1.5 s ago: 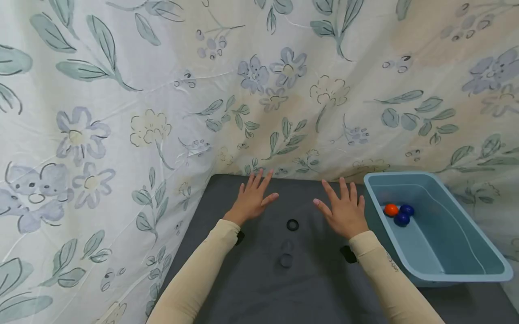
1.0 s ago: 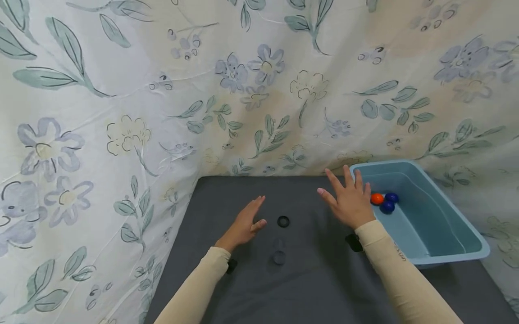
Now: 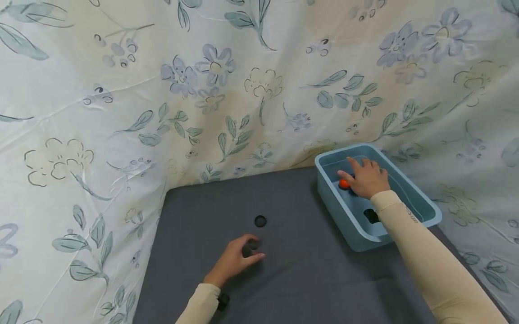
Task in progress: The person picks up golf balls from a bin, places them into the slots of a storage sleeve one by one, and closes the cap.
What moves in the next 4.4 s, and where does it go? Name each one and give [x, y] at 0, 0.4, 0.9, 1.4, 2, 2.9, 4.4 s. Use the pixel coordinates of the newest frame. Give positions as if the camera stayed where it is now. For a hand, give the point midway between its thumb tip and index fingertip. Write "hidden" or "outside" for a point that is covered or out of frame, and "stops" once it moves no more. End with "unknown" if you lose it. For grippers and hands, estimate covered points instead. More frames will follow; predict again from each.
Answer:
blue golf ball: hidden hidden hidden hidden [343, 177] [294, 194] [244, 238]
clear plastic storage sleeve: [251, 248] [241, 240] [239, 240] [239, 238] [243, 237] [242, 231] [248, 233]
left hand: [263, 250] [254, 242] [251, 242] [251, 240] [256, 238] [255, 231] [261, 233]
right hand: [346, 165] [352, 182] [357, 190] [359, 199] [343, 180] [296, 195] [278, 200]

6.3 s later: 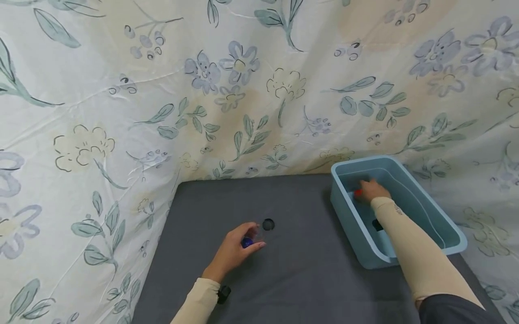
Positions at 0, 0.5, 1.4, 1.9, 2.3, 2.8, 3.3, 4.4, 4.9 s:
blue golf ball: [247, 243] [246, 243] [253, 245] [255, 245] [256, 244] [259, 243] [261, 243] hidden hidden
orange golf ball: [358, 193] [356, 194] [360, 184] [359, 184] [350, 188] [322, 204] [290, 223] [267, 242] [265, 244]
clear plastic storage sleeve: [251, 238] [250, 237] [257, 240] [259, 240] [260, 238] [263, 238] stops
left hand: [263, 238] [262, 237] [270, 241] [271, 240] [273, 240] [276, 238] [278, 239] [277, 241] [275, 242]
right hand: [363, 191] [363, 193] [362, 185] [361, 182] [349, 185] [320, 202] [289, 223] [357, 173] [366, 173]

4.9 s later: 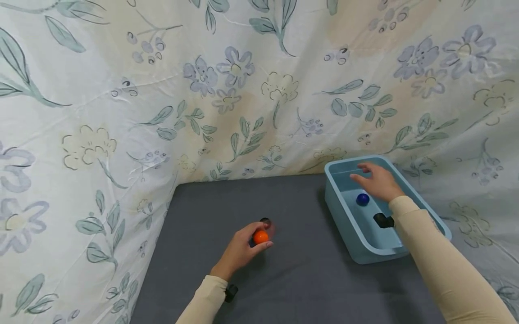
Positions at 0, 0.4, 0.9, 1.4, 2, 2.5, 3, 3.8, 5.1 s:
blue golf ball: [362, 200] [362, 200] [362, 200] [360, 197] [361, 179] [355, 176] [327, 180] [277, 209] [255, 233]
right hand: [357, 170] [357, 181] [365, 191] [367, 200] [363, 184] [356, 176] [329, 180] [276, 211] [269, 214]

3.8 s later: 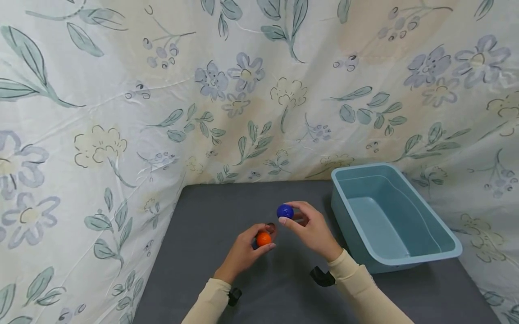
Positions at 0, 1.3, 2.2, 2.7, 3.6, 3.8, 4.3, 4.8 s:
orange golf ball: [264, 239] [261, 245] [258, 254] [259, 255] [260, 256] [260, 256] [260, 256] hidden
blue golf ball: [285, 212] [262, 236] [259, 246] [259, 247] [259, 247] [259, 247] [259, 247] hidden
clear plastic storage sleeve: [265, 238] [262, 241] [258, 251] [260, 253] stops
round black cap: [270, 228] [270, 228] [270, 228] [276, 221] [261, 220] [260, 224] [259, 235] [259, 242]
left hand: [274, 239] [269, 241] [267, 250] [260, 243] [257, 226] [256, 228] [255, 236] [259, 244]
right hand: [284, 214] [276, 218] [270, 228] [277, 222] [260, 221] [259, 226] [259, 235] [260, 244]

